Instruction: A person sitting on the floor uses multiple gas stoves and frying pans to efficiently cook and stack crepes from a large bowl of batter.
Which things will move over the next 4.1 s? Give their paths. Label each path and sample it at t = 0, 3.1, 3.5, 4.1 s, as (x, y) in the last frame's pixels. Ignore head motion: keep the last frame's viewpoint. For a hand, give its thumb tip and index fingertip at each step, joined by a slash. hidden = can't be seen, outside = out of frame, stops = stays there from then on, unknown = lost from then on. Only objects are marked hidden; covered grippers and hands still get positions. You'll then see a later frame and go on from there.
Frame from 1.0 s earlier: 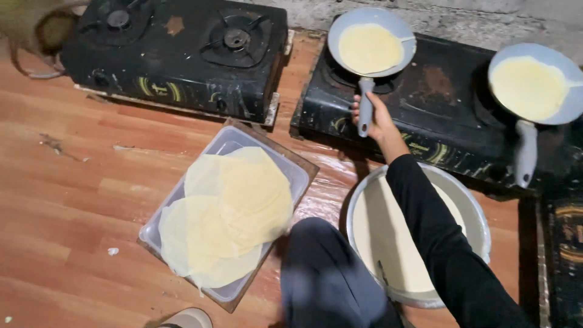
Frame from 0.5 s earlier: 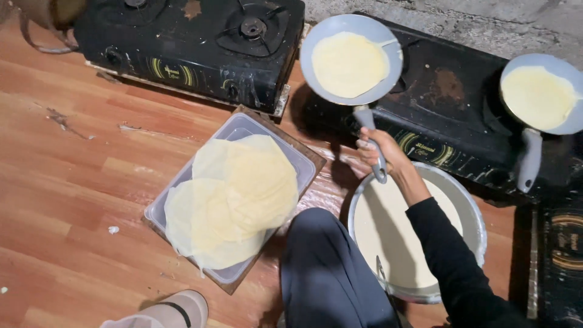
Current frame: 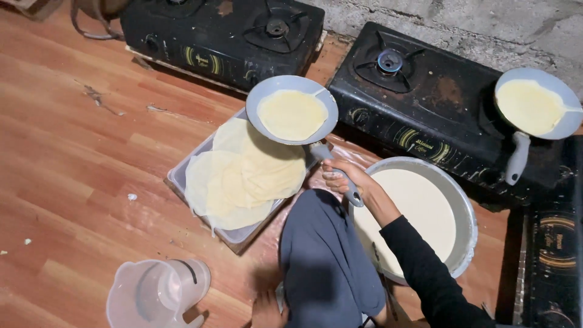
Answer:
grey frying pan: (296, 117) (399, 62) stops
grey frying pan: (537, 109) (549, 92) (345, 80) (233, 133)
thin pale yellow crepe: (529, 107) (545, 89) (336, 78) hidden
right hand: (327, 163)/(333, 169) (527, 146)/(525, 158) (388, 147)/(392, 160) (303, 177)/(304, 173)

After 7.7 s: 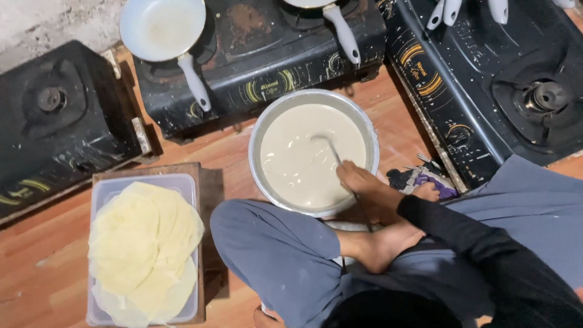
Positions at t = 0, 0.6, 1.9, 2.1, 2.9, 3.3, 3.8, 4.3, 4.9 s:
grey frying pan: (166, 31) (166, 31) (171, 15) (178, 24) (263, 113) (271, 127) (322, 135) (318, 114) (292, 109)
long-handled metal ladle: (339, 164) (334, 160) (351, 150) (349, 137) (361, 152) (362, 141) (350, 115) (359, 115) (342, 146)
left hand: (268, 307)/(267, 306) (273, 302)/(270, 300) (199, 59)/(210, 68) (214, 73)/(218, 81) (289, 184)/(282, 183) (292, 198)/(285, 193) (335, 212)/(335, 210) (338, 200)/(338, 202) (309, 190)/(307, 192)
right hand: (343, 182)/(340, 176) (340, 166)/(341, 178) (364, 163)/(363, 169) (362, 147)/(358, 154) (363, 149)/(360, 158) (374, 141)/(370, 149) (361, 136)/(363, 138) (376, 132)/(372, 142) (360, 155)/(359, 172)

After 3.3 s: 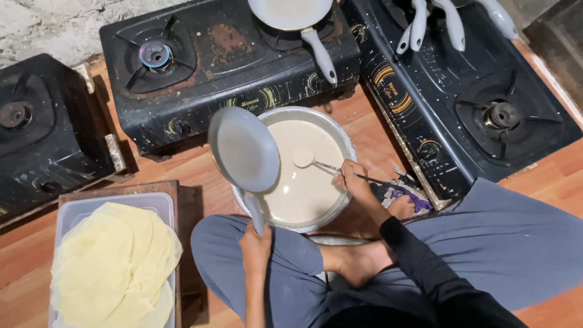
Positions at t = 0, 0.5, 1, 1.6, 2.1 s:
grey frying pan: (245, 155) (296, 166) (293, 146) (267, 141) (267, 155)
long-handled metal ladle: (335, 169) (322, 147) (330, 148) (315, 177) (327, 181)
left hand: (267, 228)/(260, 223) (311, 241)/(311, 238) (314, 229)/(313, 230) (285, 220)/(282, 222) (280, 222)/(279, 229)
right hand: (347, 168)/(343, 176) (334, 167)/(336, 169) (349, 163)/(345, 174) (334, 187)/(333, 203) (338, 191)/(340, 204)

